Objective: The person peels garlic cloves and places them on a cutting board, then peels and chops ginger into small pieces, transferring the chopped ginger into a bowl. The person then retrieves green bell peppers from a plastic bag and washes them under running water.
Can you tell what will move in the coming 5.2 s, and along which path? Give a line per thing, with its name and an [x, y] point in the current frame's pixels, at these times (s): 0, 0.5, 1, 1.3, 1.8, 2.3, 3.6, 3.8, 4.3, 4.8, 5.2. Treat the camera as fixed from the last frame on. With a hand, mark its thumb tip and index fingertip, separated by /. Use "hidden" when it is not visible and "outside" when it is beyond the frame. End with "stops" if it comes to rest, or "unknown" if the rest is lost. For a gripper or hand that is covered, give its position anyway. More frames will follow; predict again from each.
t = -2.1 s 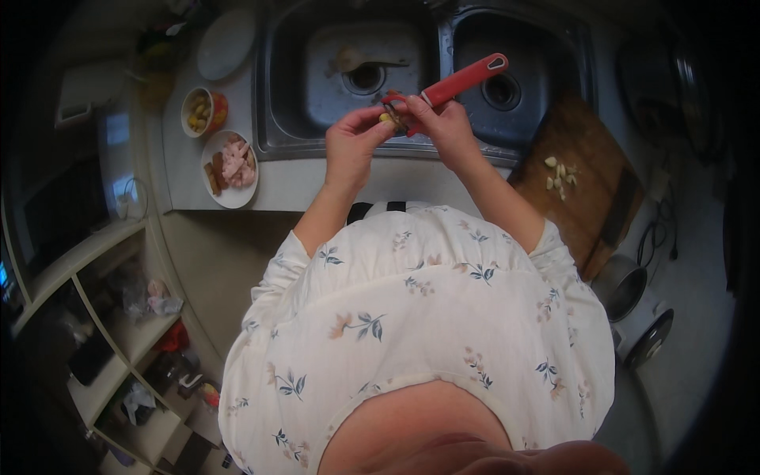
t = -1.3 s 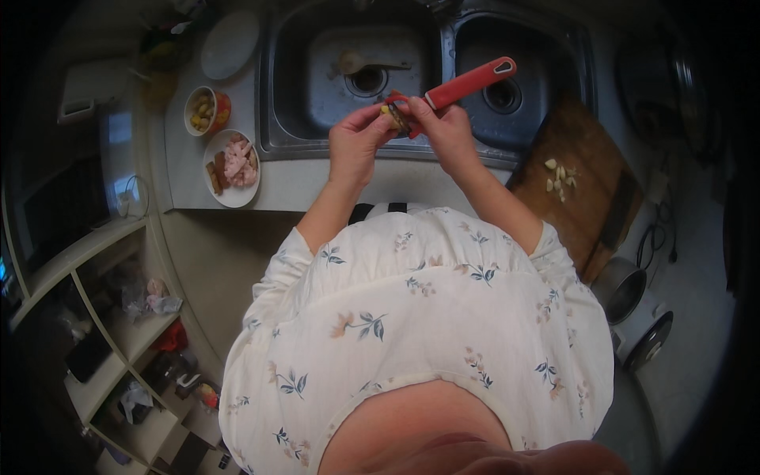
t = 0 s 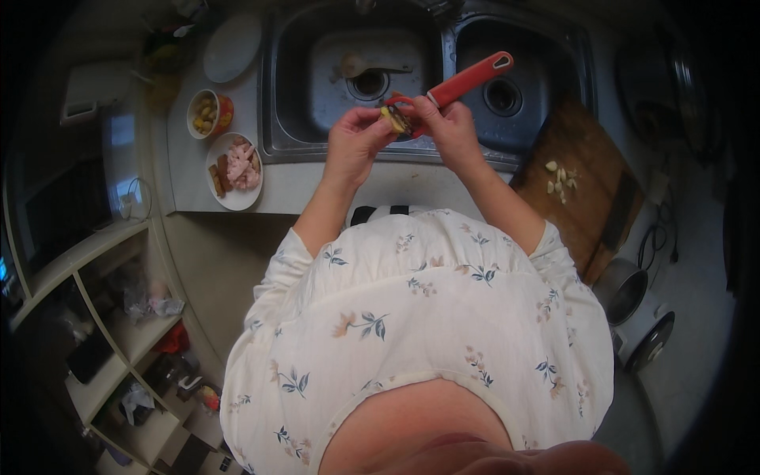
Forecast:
red-handled peeler: [451, 88] [448, 86] [450, 76] [454, 77] [454, 76] [445, 82] [463, 76] [453, 88] [463, 83] [449, 86] [453, 83]
piece of ginger: [392, 119] [393, 132] [395, 142] [391, 126] [396, 129] [385, 122] [382, 110] [379, 107] [392, 111] [395, 117] [395, 125]
left hand: [385, 120]/[382, 108] [383, 119]/[390, 109] [383, 119]/[395, 115] [379, 115]/[393, 110] [388, 124]/[397, 116] [374, 107]/[394, 107] [369, 101]/[388, 99] [369, 103]/[383, 97] [383, 113]/[382, 97] [389, 127]/[390, 113] [386, 131]/[387, 117]
right hand: [419, 97]/[413, 102] [410, 105]/[403, 106] [418, 97]/[413, 100] [421, 90]/[415, 95] [425, 86]/[416, 92] [410, 98]/[407, 102] [434, 75]/[423, 83] [423, 85]/[413, 93] [431, 80]/[420, 90] [412, 101]/[411, 107] [423, 89]/[415, 99]

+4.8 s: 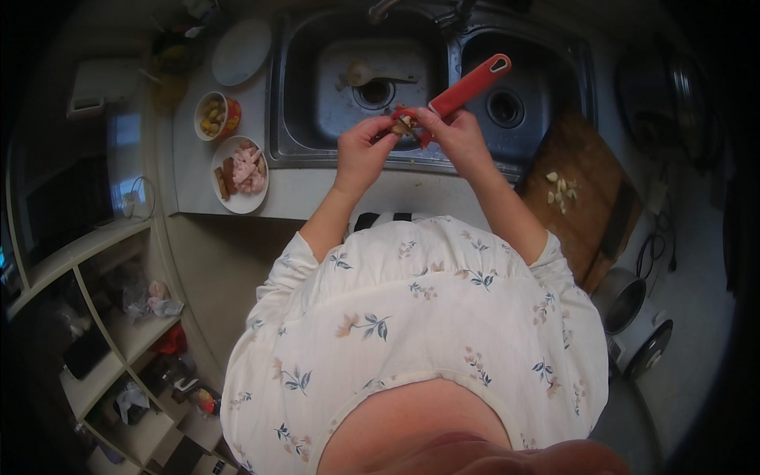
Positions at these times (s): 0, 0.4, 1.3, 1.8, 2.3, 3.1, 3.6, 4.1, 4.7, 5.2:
red-handled peeler: [455, 96] [459, 94] [458, 91] [464, 93] [456, 94] [460, 28] outside [380, 8] [390, 1] [382, 9]
piece of ginger: [401, 126] [402, 134] [403, 128] [400, 120] [396, 123] [367, 85] [383, 46] [334, 58] [357, 72] [356, 80]
left hand: [395, 136]/[396, 122] [392, 139]/[394, 125] [389, 136]/[390, 123] [387, 129]/[389, 118] [387, 129]/[391, 119] [357, 86]/[367, 76] [374, 31]/[382, 32] [328, 36]/[333, 46] [357, 53]/[362, 51] [355, 57]/[359, 60]
right hand: [419, 110]/[417, 116] [430, 99]/[422, 108] [431, 98]/[422, 104] [434, 94]/[422, 98] [427, 98]/[414, 106] [443, 42]/[447, 41] [427, 20]/[430, 14] [371, 29]/[371, 29] [372, 10]/[370, 16] [382, 26]/[382, 29]

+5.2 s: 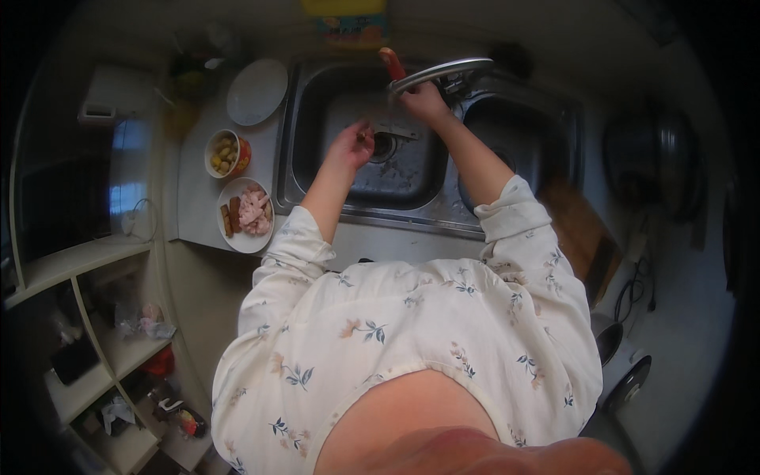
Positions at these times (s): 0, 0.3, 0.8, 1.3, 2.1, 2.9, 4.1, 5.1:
red-handled peeler: [395, 70] [419, 56] [431, 132] [625, 20] hidden hidden hidden hidden
piece of ginger: [363, 135] [394, 103] hidden hidden hidden hidden [491, 231] [538, 255]
large kitchen knife: [596, 271] [596, 271] [596, 271] hidden hidden hidden [527, 256] [552, 280]
left hand: [364, 113]/[368, 116] [391, 88]/[400, 90] [401, 119]/[403, 113] [384, 178]/[384, 171] [385, 202]/[385, 192] [392, 199]/[393, 191] [495, 235]/[492, 225] [526, 262]/[538, 258]
right hand: [394, 88]/[393, 90] [418, 73]/[425, 68] [444, 137]/[446, 124] [626, 2]/[632, 4] unknown

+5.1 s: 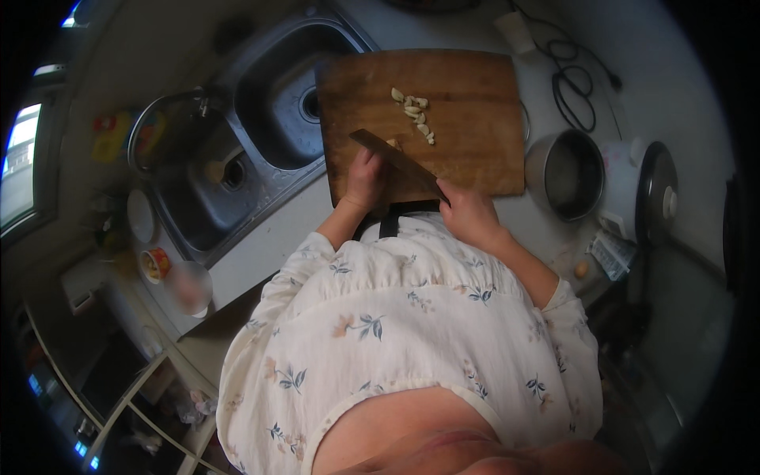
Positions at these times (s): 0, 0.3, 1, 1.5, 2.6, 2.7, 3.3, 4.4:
large kitchen knife: [398, 160] [390, 153] [379, 147] [394, 159] [379, 148] [371, 142] [404, 124] [402, 148]
right hand: [445, 203]/[443, 183] [436, 196]/[434, 179] [428, 182]/[427, 176] [444, 191]/[444, 184] [424, 178]/[423, 174] [419, 174]/[417, 170] [443, 166]/[437, 155] [442, 173]/[433, 165]

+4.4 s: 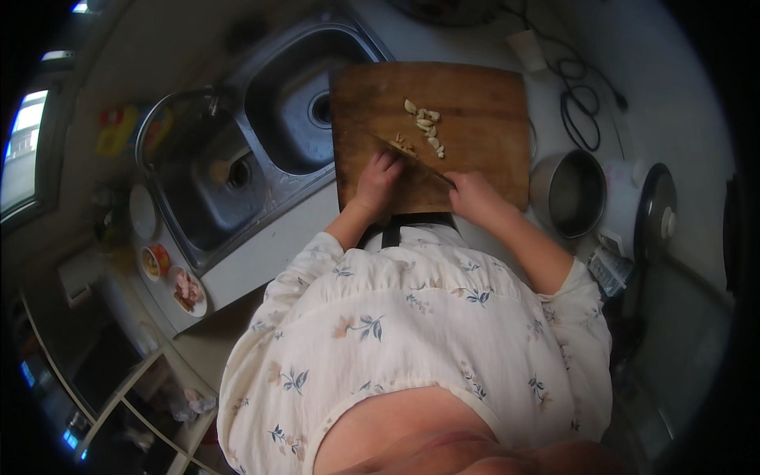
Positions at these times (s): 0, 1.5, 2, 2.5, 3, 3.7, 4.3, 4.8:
large kitchen knife: [412, 159] [404, 154] [403, 156] [395, 152] [434, 106] [426, 147] [420, 146] [410, 142]
pile of peeled garlic: [426, 123] [426, 123] [426, 123] [426, 123] [426, 123] [422, 146] [418, 142] [417, 140]
left hand: [397, 171]/[404, 161] [399, 168]/[402, 161] [393, 172]/[400, 161] [395, 172]/[400, 161] [413, 161]/[418, 147] [408, 155]/[411, 145] stops
right hand: [449, 186]/[441, 178] [446, 185]/[443, 183] [443, 185]/[441, 181] [434, 179]/[435, 178] [460, 156]/[460, 157] [459, 183]/[459, 182] [458, 183]/[457, 182] [450, 176]/[449, 176]

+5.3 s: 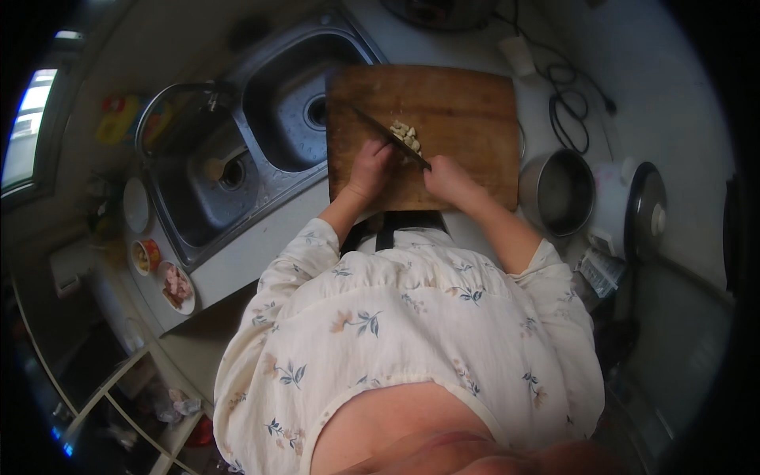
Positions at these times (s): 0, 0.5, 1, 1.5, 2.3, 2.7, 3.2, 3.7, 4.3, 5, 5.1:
large kitchen knife: [389, 137] [387, 131] [418, 120] [411, 114] [394, 133] [396, 145] [417, 119] [416, 111] [415, 104] [414, 126] [412, 136]
left hand: [393, 155]/[396, 148] [393, 157]/[396, 147] [399, 146]/[398, 126] [399, 145]/[402, 131] [396, 153]/[398, 146] [387, 157]/[389, 147] [396, 137]/[398, 129] [391, 127]/[393, 118] [393, 122]/[395, 115] [396, 157]/[400, 148] [396, 161]/[401, 151]
right hand: [428, 171]/[429, 172] [421, 170]/[422, 171] [451, 163]/[453, 166] [440, 159]/[440, 162] [429, 171]/[433, 175] [432, 180]/[434, 183] [447, 163]/[449, 167] [444, 156]/[444, 159] [438, 150]/[440, 155] [445, 169]/[447, 173] [446, 178]/[448, 180]

